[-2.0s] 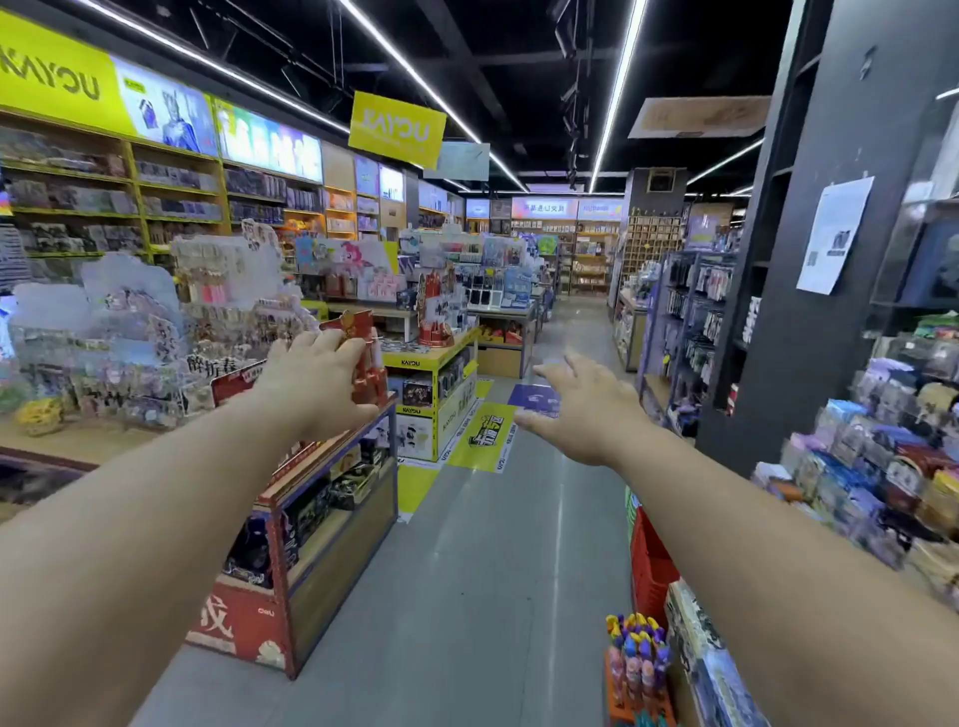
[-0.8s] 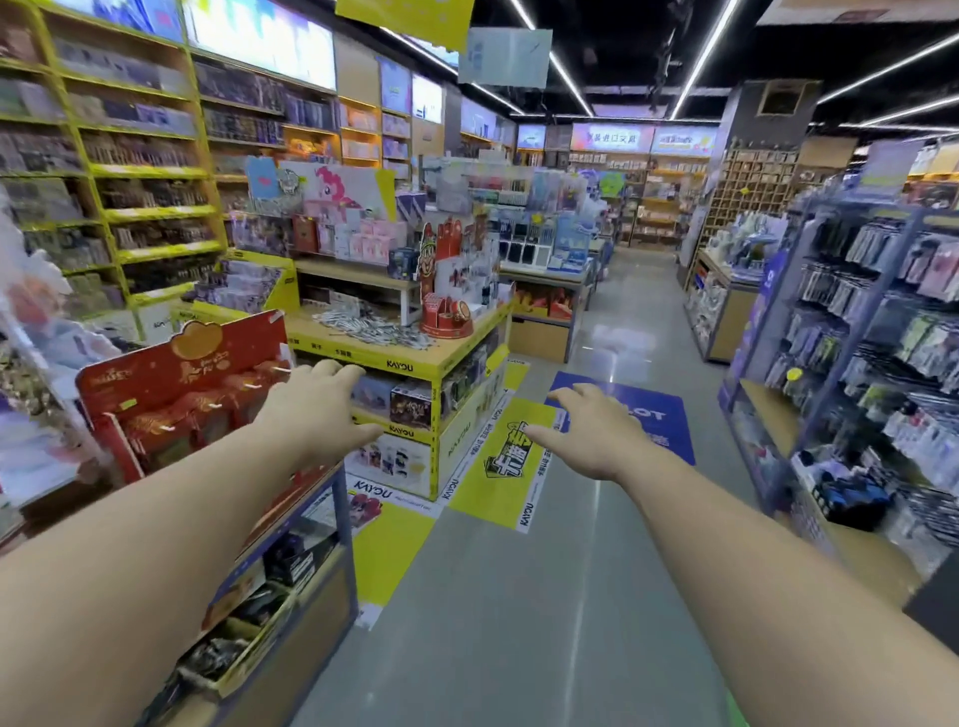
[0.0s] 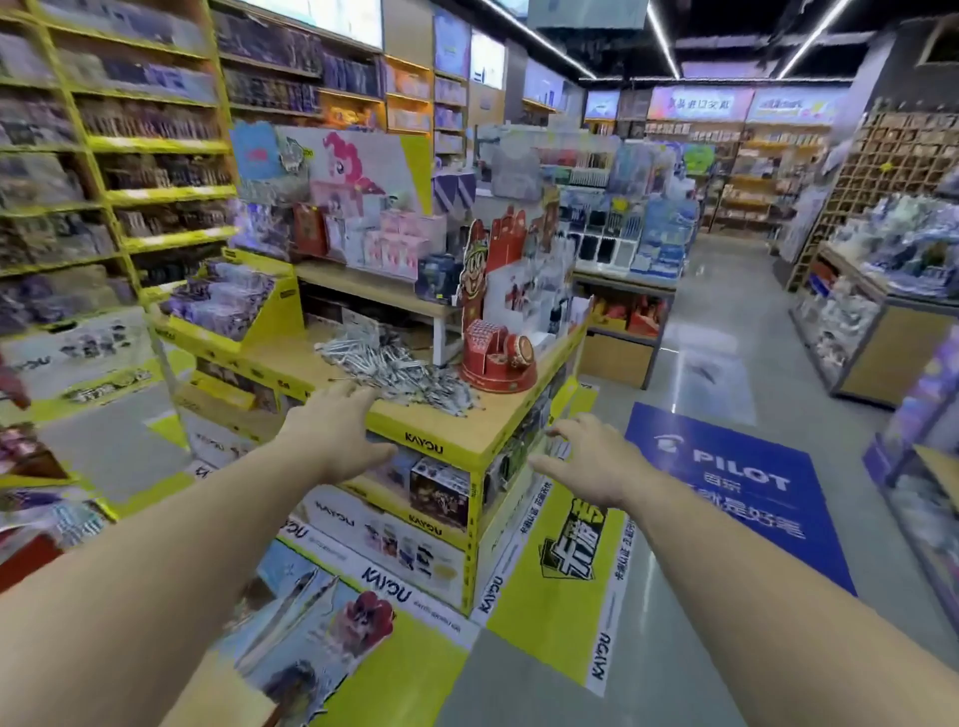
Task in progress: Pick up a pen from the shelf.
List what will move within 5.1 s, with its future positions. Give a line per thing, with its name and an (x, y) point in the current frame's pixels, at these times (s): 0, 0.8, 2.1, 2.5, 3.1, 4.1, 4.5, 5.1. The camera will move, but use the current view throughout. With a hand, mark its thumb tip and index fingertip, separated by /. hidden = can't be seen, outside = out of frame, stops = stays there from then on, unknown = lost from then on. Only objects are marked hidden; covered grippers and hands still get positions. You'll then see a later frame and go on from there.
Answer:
bunch of white pens: hidden (367, 362) (367, 362) (367, 362) (367, 362) (337, 353) stops
left hand: (403, 446)/(379, 387) (345, 356)/(327, 343) (342, 337)/(342, 333) (340, 344)/(342, 338) (337, 350)/(343, 342) (316, 350)/(314, 341) (316, 344)/(318, 346) (317, 343)/(322, 345)
right hand: (524, 452)/(545, 425) (406, 345)/(422, 346) (375, 354)/(389, 365) (401, 354)/(417, 367) (382, 358)/(395, 359) (333, 354)/(357, 348) (341, 349)/(368, 349) (339, 349)/(362, 348)

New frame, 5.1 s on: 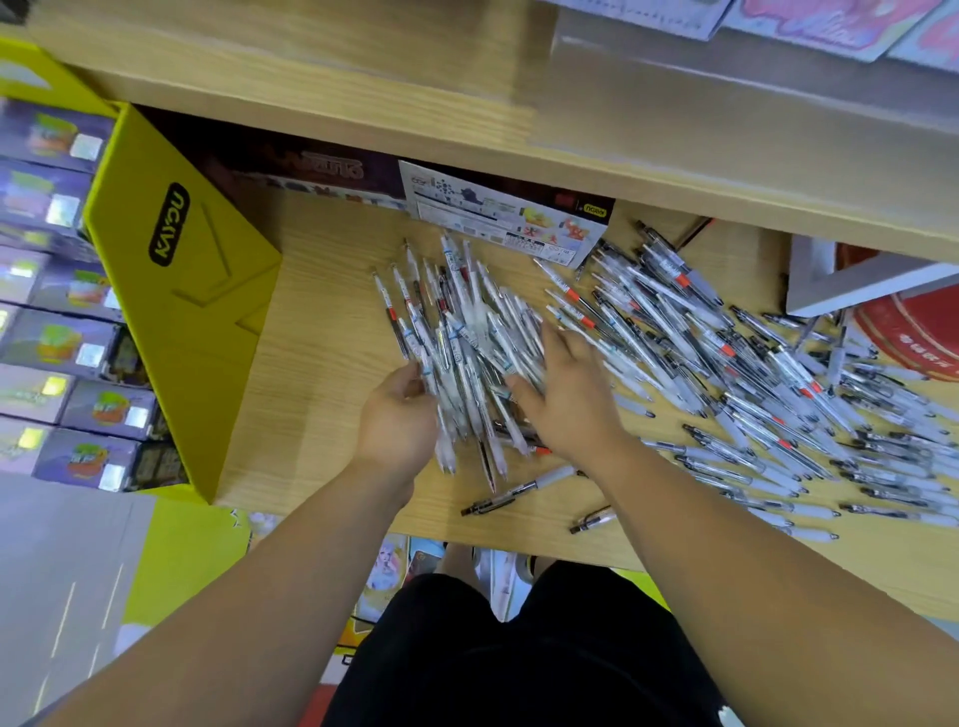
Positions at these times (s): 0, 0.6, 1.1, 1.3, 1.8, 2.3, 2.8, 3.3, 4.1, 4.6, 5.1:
bunch of white pens: (468, 352) (468, 316) (472, 315) (477, 314) (498, 330) (507, 334) (528, 332) (548, 350) (569, 362) (579, 359) (597, 371)
left hand: (434, 392)/(428, 359) (447, 372)/(460, 356) (455, 353)/(464, 345) (449, 337)/(457, 327) (459, 329)/(470, 326) (475, 335)/(488, 334) (504, 337)/(491, 329) (507, 339)/(495, 327) (514, 329)/(500, 329) (524, 328)/(502, 321) (555, 341)/(536, 332)
right hand: (507, 375)/(550, 322) (473, 384)/(514, 325) (463, 389)/(518, 292) (488, 373)/(522, 290) (481, 371)/(512, 306) (500, 353)/(511, 320) (517, 345)/(525, 322) (508, 352)/(530, 310) (547, 386)/(546, 342) (546, 377)/(567, 350) (555, 366)/(578, 363)

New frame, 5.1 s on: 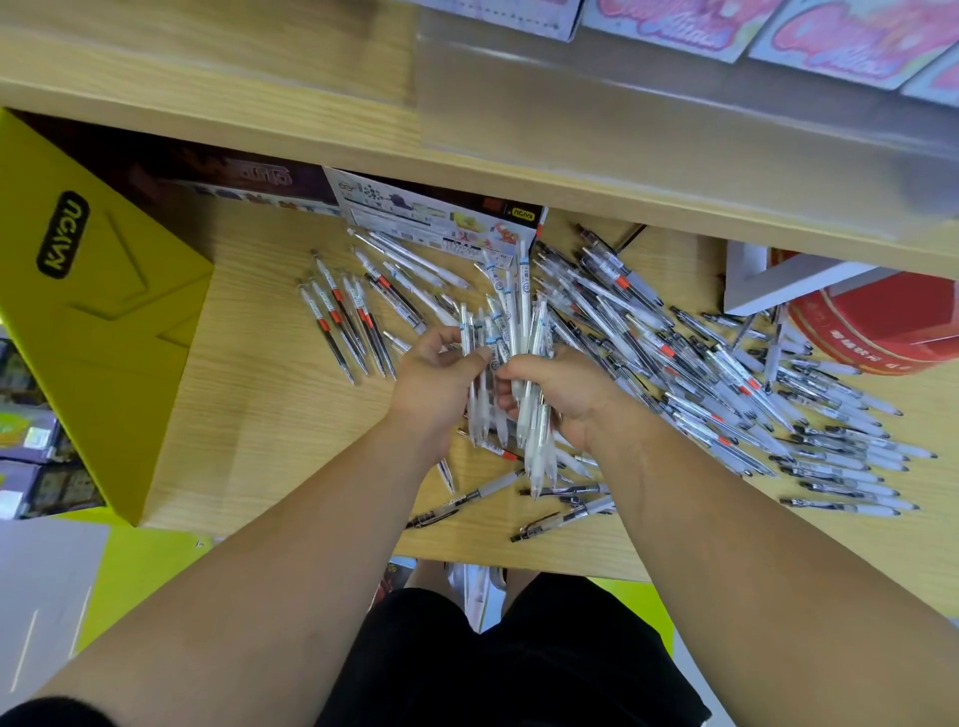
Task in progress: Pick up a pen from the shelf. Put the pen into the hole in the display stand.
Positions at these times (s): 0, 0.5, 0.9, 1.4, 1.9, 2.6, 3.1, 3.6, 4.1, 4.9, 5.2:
bunch of white pens: (524, 375) (508, 383) (559, 402) (842, 473) outside outside outside outside outside outside outside
white pen: hidden (447, 383) (496, 402) (771, 475) outside outside outside outside outside outside outside
left hand: (491, 345)/(472, 336) (467, 346)/(441, 332) (528, 368)/(515, 384) (809, 441)/(814, 461) outside outside outside outside outside outside outside
right hand: (487, 371)/(516, 367) (460, 374)/(489, 367) (510, 403)/(537, 385) (792, 479)/(809, 460) outside outside outside outside outside outside outside

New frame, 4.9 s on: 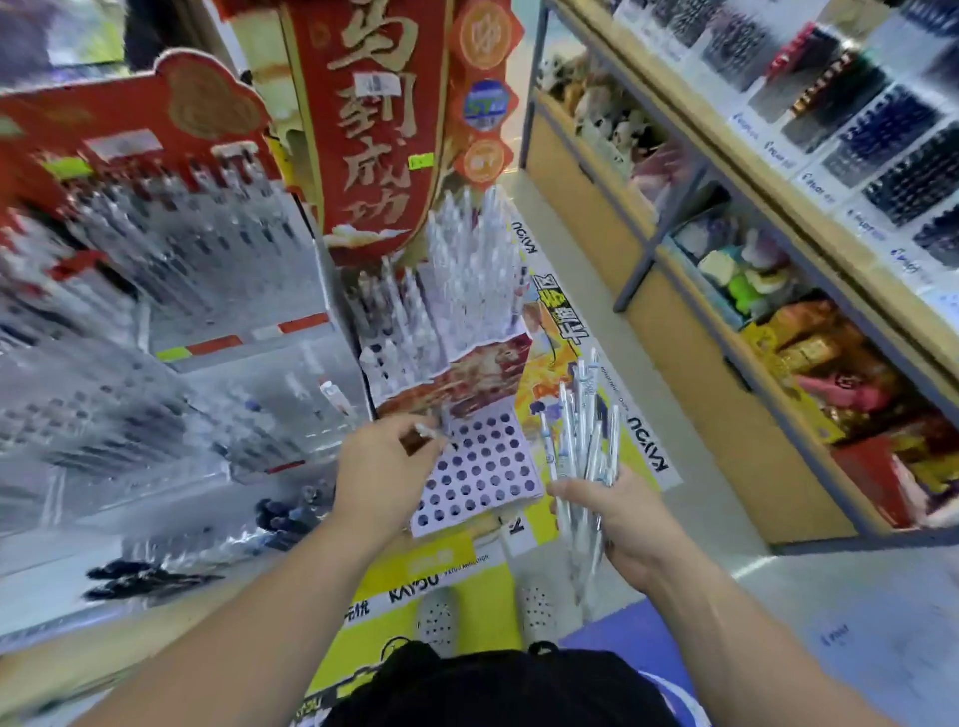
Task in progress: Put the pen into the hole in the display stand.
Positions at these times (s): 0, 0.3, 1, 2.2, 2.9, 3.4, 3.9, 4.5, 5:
bunch of white pens: (583, 472) (590, 465) (582, 455) (573, 466) (566, 458) (565, 461) (568, 462) (567, 460) (569, 469)
white pen: hidden hidden hidden (530, 474) (404, 450) (400, 451) (405, 452) (402, 451) hidden
left hand: (439, 434)/(438, 434) (447, 434)/(439, 429) (448, 428)/(444, 417) (513, 441)/(512, 439) (409, 447)/(414, 440) (386, 455)/(391, 421) (386, 453)/(401, 425) (402, 466)/(398, 437) (539, 429)/(536, 429)
right hand: (546, 491)/(554, 469) (562, 481)/(564, 456) (549, 466)/(551, 443) (543, 486)/(541, 457) (537, 481)/(539, 459) (536, 480)/(539, 461) (539, 480)/(539, 461) (535, 479)/(535, 468) (546, 495)/(530, 467)

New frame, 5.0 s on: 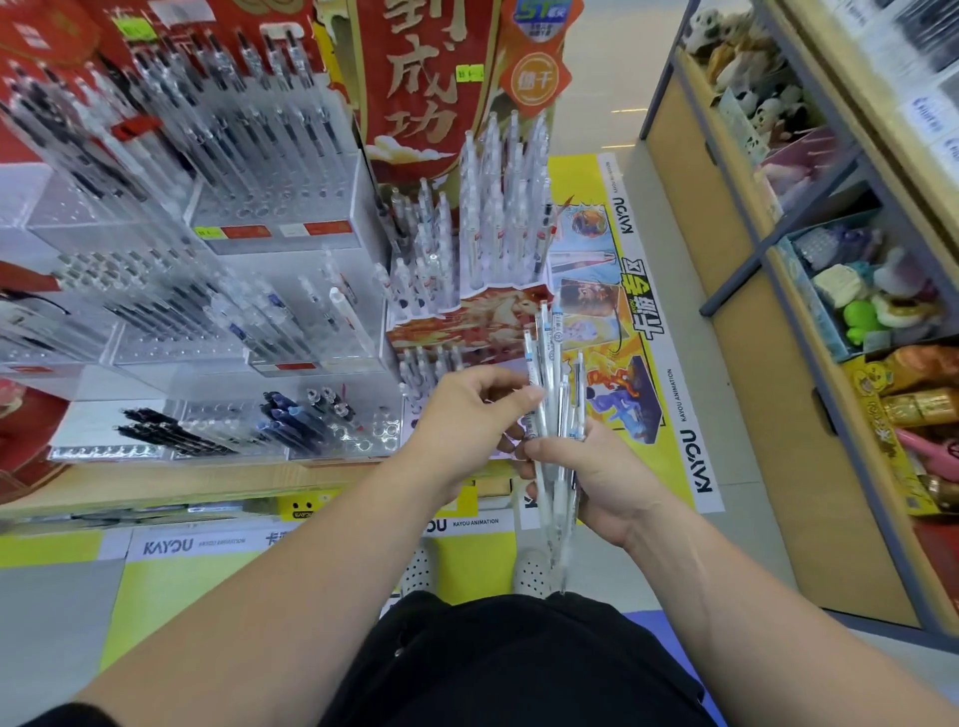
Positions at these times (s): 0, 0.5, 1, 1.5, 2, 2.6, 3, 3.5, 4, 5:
bunch of white pens: (554, 438) (581, 431) (564, 437) (565, 432) (571, 433) (570, 439) (571, 439) (569, 438) (573, 439) (574, 430)
white pen: (535, 397) (553, 448) (492, 443) (414, 373) (408, 378) hidden hidden hidden hidden hidden
white pen: hidden hidden hidden hidden hidden (535, 408) (468, 394) (420, 379) (432, 385) (421, 385)
left hand: (535, 390)/(533, 390) (542, 398)/(543, 389) (484, 394)/(472, 373) (408, 362)/(409, 348) (410, 401)/(409, 379) (537, 375)/(532, 384) (457, 368)/(455, 350) (423, 374)/(425, 352) (428, 384)/(436, 361) (427, 397)/(429, 389)
right hand: (521, 456)/(516, 425) (545, 438)/(538, 414) (524, 442)/(536, 426) (528, 444)/(536, 430) (532, 443)/(539, 425) (530, 438)/(541, 429) (532, 438)/(543, 427) (532, 444)/(542, 431) (537, 444)/(545, 428) (541, 441)/(546, 424)

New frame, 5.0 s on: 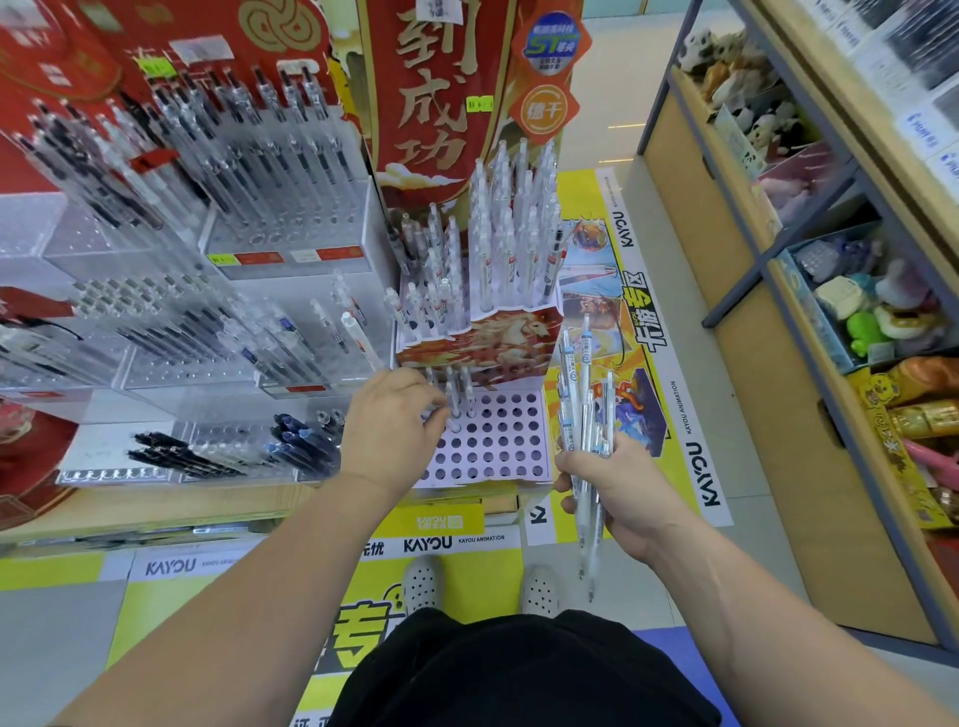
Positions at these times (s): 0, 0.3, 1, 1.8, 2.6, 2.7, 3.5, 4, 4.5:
bunch of white pens: (586, 450) (589, 453) (586, 456) (606, 464) (610, 474) (609, 474) (610, 462) stops
white pen: hidden hidden hidden hidden (587, 403) (582, 406) (483, 315) (459, 390) (453, 404)
left hand: (437, 418)/(439, 410) (449, 417)/(450, 404) (463, 423)/(433, 414) (559, 404)/(542, 411) (574, 343)/(589, 351) (573, 351)/(585, 355) (430, 270)/(437, 255) (430, 369)/(440, 364) (441, 396)/(453, 386)
right hand: (553, 462)/(557, 444) (557, 464)/(563, 444) (555, 465)/(561, 448) (577, 484)/(582, 463) (597, 503)/(601, 483) (594, 500)/(598, 481) (591, 483)/(592, 468) stops

